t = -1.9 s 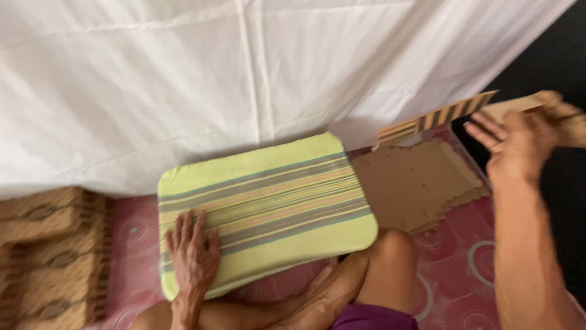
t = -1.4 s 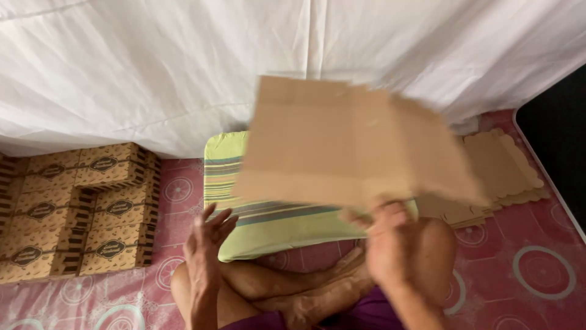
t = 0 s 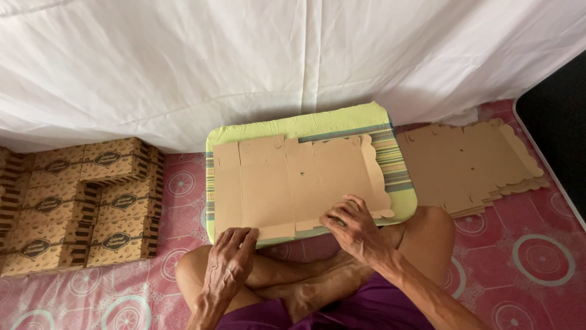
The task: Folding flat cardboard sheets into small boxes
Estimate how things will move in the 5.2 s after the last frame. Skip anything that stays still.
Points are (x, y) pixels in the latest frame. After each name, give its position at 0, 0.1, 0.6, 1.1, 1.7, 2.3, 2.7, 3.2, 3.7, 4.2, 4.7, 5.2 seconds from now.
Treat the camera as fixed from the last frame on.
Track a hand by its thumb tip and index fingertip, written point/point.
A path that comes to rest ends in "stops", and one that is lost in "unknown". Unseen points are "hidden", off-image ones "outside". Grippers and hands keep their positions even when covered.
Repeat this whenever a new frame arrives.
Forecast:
printed brown cardboard box sheet: (300, 186) (301, 186) (295, 185) (284, 164) (294, 158) (291, 172) (293, 187) (295, 192) (295, 197) (295, 187) (296, 180) (299, 183)
left hand: (248, 244)/(257, 231) (255, 237)/(256, 226) (259, 246)/(256, 223) (240, 203)/(247, 180) (234, 180)/(244, 171) (237, 186)/(243, 183) (239, 194)/(245, 194) (239, 198)/(246, 196) (240, 199)/(245, 197) (246, 176)/(243, 176) (251, 152)/(245, 160) (255, 156)/(252, 156)
right hand: (332, 216)/(322, 219) (334, 217)/(325, 220) (324, 189)/(324, 194) (317, 157)/(325, 161) (310, 177)/(293, 167) (307, 173)/(305, 173) (306, 182)/(304, 184) (307, 181)/(304, 183) (307, 185)/(305, 189) (300, 164)/(303, 168) (294, 146)/(302, 151) (293, 150)/(302, 155)

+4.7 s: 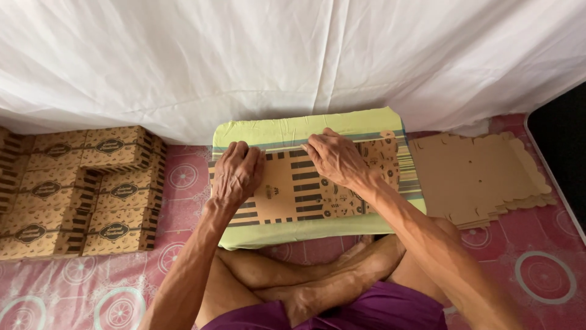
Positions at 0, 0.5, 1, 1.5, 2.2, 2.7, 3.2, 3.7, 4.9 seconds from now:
left hand: (263, 152)/(255, 160) (264, 155)/(261, 156) (302, 193)/(293, 169) (302, 191)/(290, 167) (300, 191)/(290, 166) (301, 189)/(290, 167) (319, 207)/(305, 181) (234, 222)/(216, 196) (240, 188)/(228, 164)
right hand: (307, 149)/(314, 155) (304, 152)/(312, 158) (305, 153)/(312, 158) (352, 146)/(364, 146) (334, 166)/(340, 157) (335, 180)/(336, 156) (342, 179)/(337, 156) (343, 179)/(339, 155) (339, 177)/(344, 155)

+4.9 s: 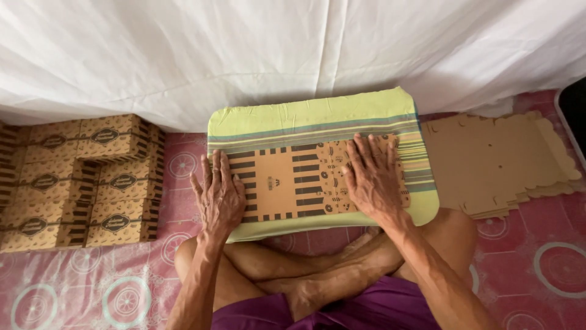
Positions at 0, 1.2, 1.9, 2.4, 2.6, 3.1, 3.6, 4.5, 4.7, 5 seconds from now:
left hand: (237, 180)/(223, 154) (253, 178)/(233, 156) (342, 216)/(338, 183) (354, 206)/(339, 176) (348, 172)/(334, 147) (349, 230)/(341, 199) (343, 175)/(331, 148) (244, 179)/(229, 156) (248, 181)/(235, 157) (267, 219)/(254, 193)
right hand: (343, 167)/(348, 143) (362, 176)/(372, 140) (360, 174)/(370, 140) (362, 176)/(372, 141) (361, 175)/(371, 141) (360, 176)/(371, 142) (360, 176)/(370, 142) (288, 184)/(290, 151) (284, 182)/(281, 151) (285, 183)/(286, 150)

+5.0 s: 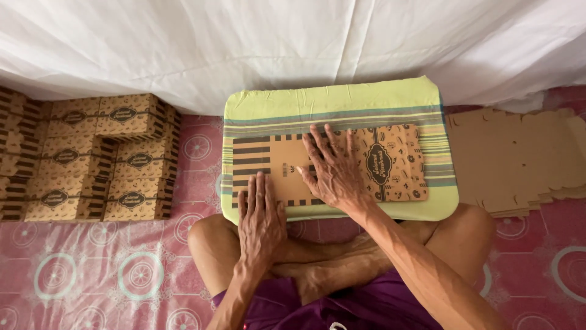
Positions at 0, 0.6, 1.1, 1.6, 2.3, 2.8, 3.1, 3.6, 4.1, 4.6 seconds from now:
left hand: (280, 203)/(269, 176) (281, 163)/(264, 143) (274, 217)/(267, 191) (286, 182)/(275, 160) (281, 168)/(256, 145) (349, 185)/(335, 154) (306, 189)/(292, 158) (332, 182)/(312, 152) (287, 181)/(276, 154) (353, 202)/(328, 173)
right hand: (300, 168)/(303, 136) (300, 168)/(302, 135) (300, 169)/(303, 135) (300, 169)/(303, 136) (342, 169)/(343, 136) (351, 162)/(342, 136) (342, 169)/(343, 136) (347, 163)/(340, 137) stops

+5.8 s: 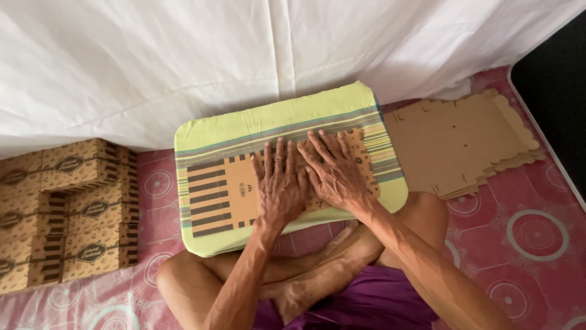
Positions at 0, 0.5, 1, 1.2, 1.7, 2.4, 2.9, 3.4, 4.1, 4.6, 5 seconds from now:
left hand: (304, 170)/(291, 144) (241, 184)/(220, 158) (240, 186)/(219, 159) (240, 186)/(219, 159) (238, 185)/(218, 160) (238, 186)/(218, 161) (238, 186)/(218, 162) (239, 185)/(218, 160) (301, 177)/(285, 149) (331, 224)/(309, 195) (319, 180)/(303, 161)
right hand: (308, 169)/(296, 146) (356, 165)/(350, 137) (307, 173)/(305, 138) (282, 184)/(284, 148) (322, 167)/(326, 133) (352, 125)/(356, 123) (353, 126)/(359, 129) (286, 176)/(291, 145) (319, 171)/(314, 142) stops

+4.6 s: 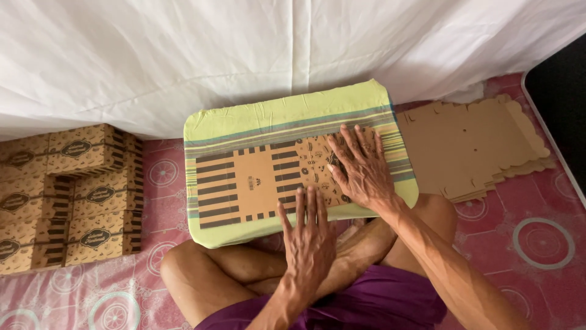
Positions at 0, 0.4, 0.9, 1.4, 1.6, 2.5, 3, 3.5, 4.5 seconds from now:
left hand: (339, 221)/(319, 191) (330, 176)/(314, 157) (309, 194)/(298, 164) (236, 186)/(221, 159) (235, 186)/(222, 159) (309, 172)/(299, 141) (327, 236)/(296, 203) (310, 168)/(285, 141) (239, 177)/(230, 150)
right hand: (330, 168)/(329, 137) (330, 167)/(327, 137) (330, 168)/(327, 138) (264, 179)/(254, 149) (245, 188)/(243, 161) (315, 172)/(312, 142) (319, 172)/(313, 142) (321, 174)/(314, 145) (290, 182)/(286, 150)

